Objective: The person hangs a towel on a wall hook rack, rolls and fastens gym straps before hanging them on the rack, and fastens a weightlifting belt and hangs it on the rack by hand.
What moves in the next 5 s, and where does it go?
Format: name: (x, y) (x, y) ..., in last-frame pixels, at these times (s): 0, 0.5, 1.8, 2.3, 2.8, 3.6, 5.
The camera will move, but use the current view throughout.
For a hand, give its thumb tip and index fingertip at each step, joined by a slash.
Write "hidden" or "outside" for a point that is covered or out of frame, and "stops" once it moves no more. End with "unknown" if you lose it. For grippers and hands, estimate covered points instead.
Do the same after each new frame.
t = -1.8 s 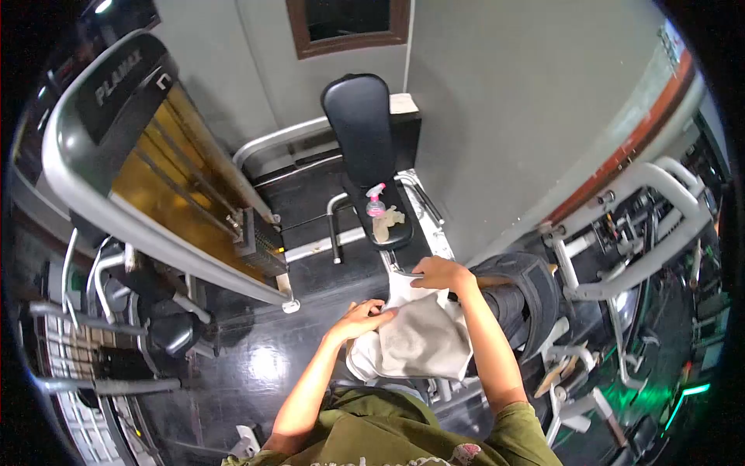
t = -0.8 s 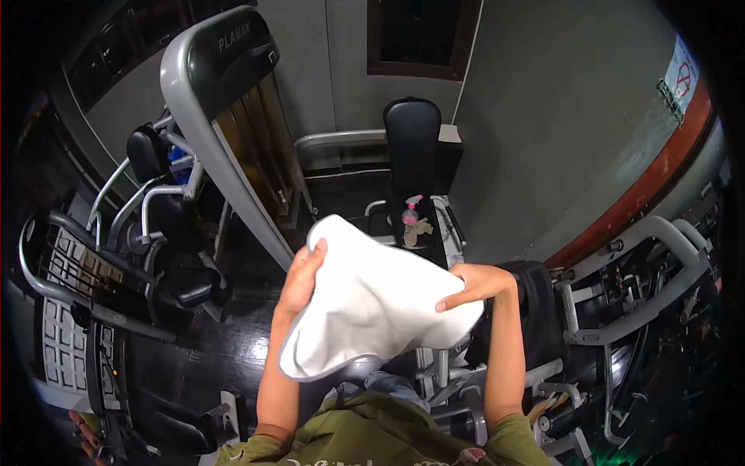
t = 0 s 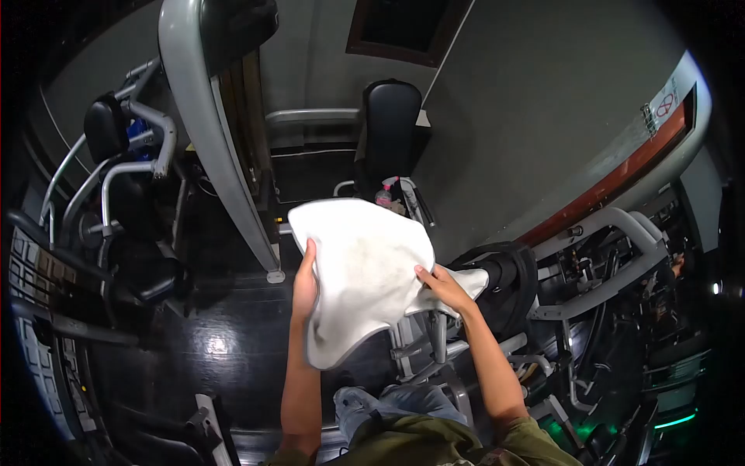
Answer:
white towel with grey trim: (363, 274) (369, 286) (545, 274) (525, 238) (560, 202) (606, 164) (601, 147)
left hand: (314, 237)/(350, 231) (342, 259)/(348, 257) (580, 275)/(583, 229) (573, 199)/(568, 201) (600, 172)/(598, 179) (636, 140)/(633, 135) (628, 112)/(624, 110)
right hand: (414, 266)/(410, 269) (421, 264)/(411, 265) (580, 257)/(567, 232) (584, 218)/(578, 196) (600, 188)/(601, 180) (636, 144)/(634, 141) (632, 117)/(636, 110)

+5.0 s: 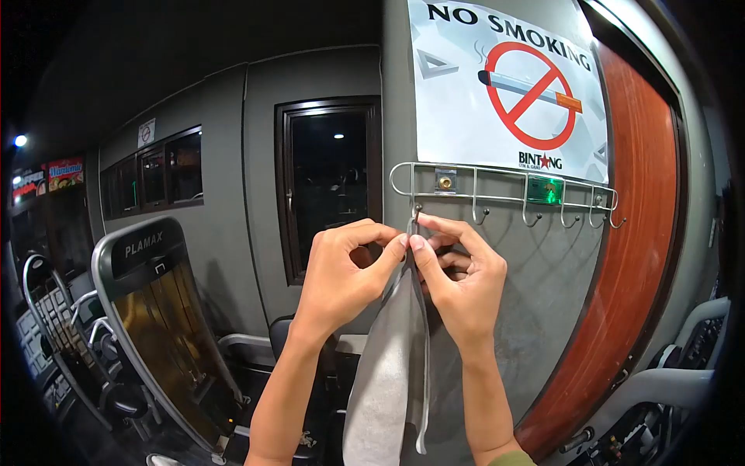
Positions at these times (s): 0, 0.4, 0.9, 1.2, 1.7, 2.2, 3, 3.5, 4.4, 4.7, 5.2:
white towel with grey trim: (390, 367) (390, 404) stops
white towel with grey trim: (165, 461) (165, 461) (165, 461) (165, 461) outside outside outside (142, 465) outside outside outside
left hand: (400, 240)/(401, 242) (379, 315)/(370, 297) outside outside outside outside outside outside outside/(109, 464) outside outside
right hand: (416, 241)/(421, 213) (418, 341)/(418, 322) outside outside outside outside outside (130, 453)/(125, 444) outside outside outside/(487, 449)

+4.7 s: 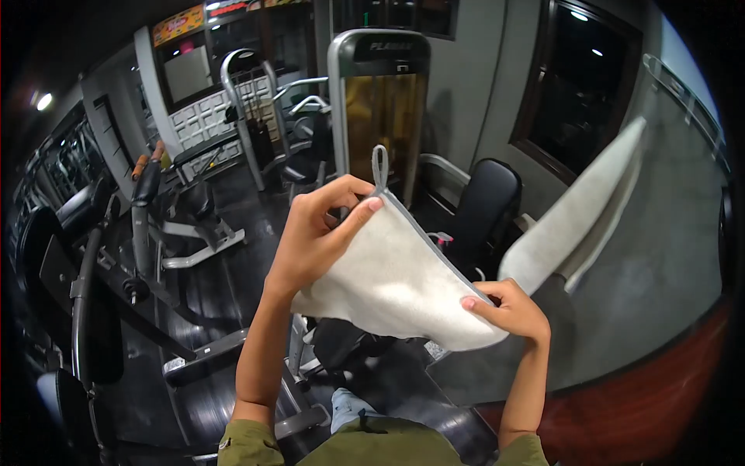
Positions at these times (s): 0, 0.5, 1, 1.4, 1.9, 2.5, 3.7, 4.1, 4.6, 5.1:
white towel with grey trim: (396, 280) (538, 357) (590, 333) (599, 219) (594, 180) (588, 205) (568, 230) stops
white towel with grey trim: (327, 230) (327, 230) (327, 230) (327, 230) (327, 230) (327, 230) (327, 230) (327, 230) (320, 226) (295, 212)
left hand: (373, 198)/(371, 196) (593, 290)/(587, 282) (650, 248)/(644, 236) (651, 110)/(642, 89) (638, 97)/(637, 79) (630, 125)/(632, 102) (363, 288)/(359, 262) (306, 274)/(302, 262) (319, 268)/(305, 248) (285, 249)/(283, 238)
right hand: (463, 299)/(460, 299) (604, 334)/(615, 302) (672, 234)/(666, 225) (666, 102)/(660, 94) (656, 91)/(657, 79) (643, 125)/(651, 104) (373, 296)/(375, 269) (323, 256)/(321, 231) (329, 239)/(325, 230) (290, 219)/(288, 215)

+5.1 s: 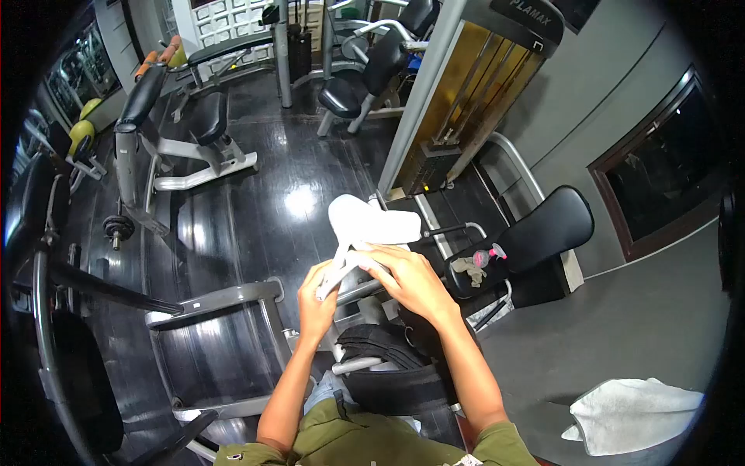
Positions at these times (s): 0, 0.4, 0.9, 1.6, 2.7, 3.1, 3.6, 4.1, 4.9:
white towel with grey trim: (367, 231) (312, 311) (388, 440) outside outside outside (652, 424) (656, 414) (647, 416)
left hand: (337, 280)/(336, 261) (263, 326)/(254, 301) (328, 459)/(325, 459) outside outside unknown
right hand: (368, 265)/(361, 249) (336, 303)/(331, 293) (424, 425)/(410, 420) (572, 453)/(555, 456) unknown

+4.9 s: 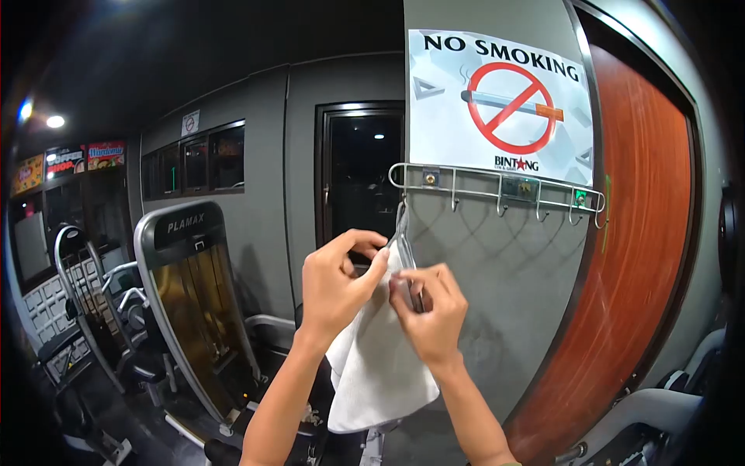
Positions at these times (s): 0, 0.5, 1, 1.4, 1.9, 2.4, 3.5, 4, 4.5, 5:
black gym strap with buckle: hidden (223, 457) (223, 457) (222, 456) (218, 454) (207, 453) outside outside outside outside
left hand: (382, 251)/(378, 241) (276, 434)/(278, 430) outside outside/(218, 459) (216, 459)/(214, 458) (192, 449)/(190, 447) outside outside/(270, 463) (298, 464)/(298, 453) outside
right hand: (399, 283)/(403, 273) (304, 452)/(294, 439) outside/(235, 456) outside/(231, 454) (228, 463)/(225, 450) outside/(218, 439) (269, 455)/(271, 443) outside outside outside

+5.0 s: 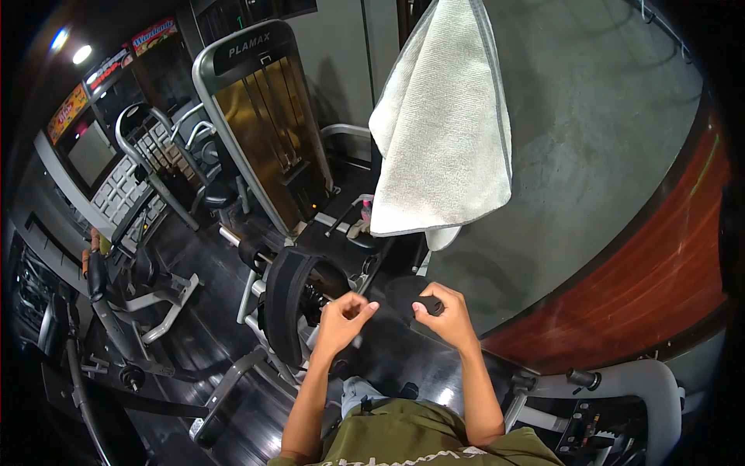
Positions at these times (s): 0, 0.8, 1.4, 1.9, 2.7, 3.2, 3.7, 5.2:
black gym strap with buckle: (410, 297) (407, 322) (413, 319) (404, 328) (405, 322) (404, 319) (403, 311) (400, 310)
left hand: (376, 312)/(371, 312) (399, 311)/(400, 327) (403, 307)/(397, 318) (402, 319)/(396, 319) (405, 320)/(396, 316) (395, 320)/(391, 316) (397, 327)/(398, 305) (354, 330)/(378, 306)
right hand: (415, 303)/(424, 298) (409, 343)/(406, 291) (409, 336)/(409, 295) (404, 339)/(401, 304) (406, 326)/(410, 306) (409, 325)/(406, 306) (415, 295)/(406, 283) (464, 263)/(449, 253)

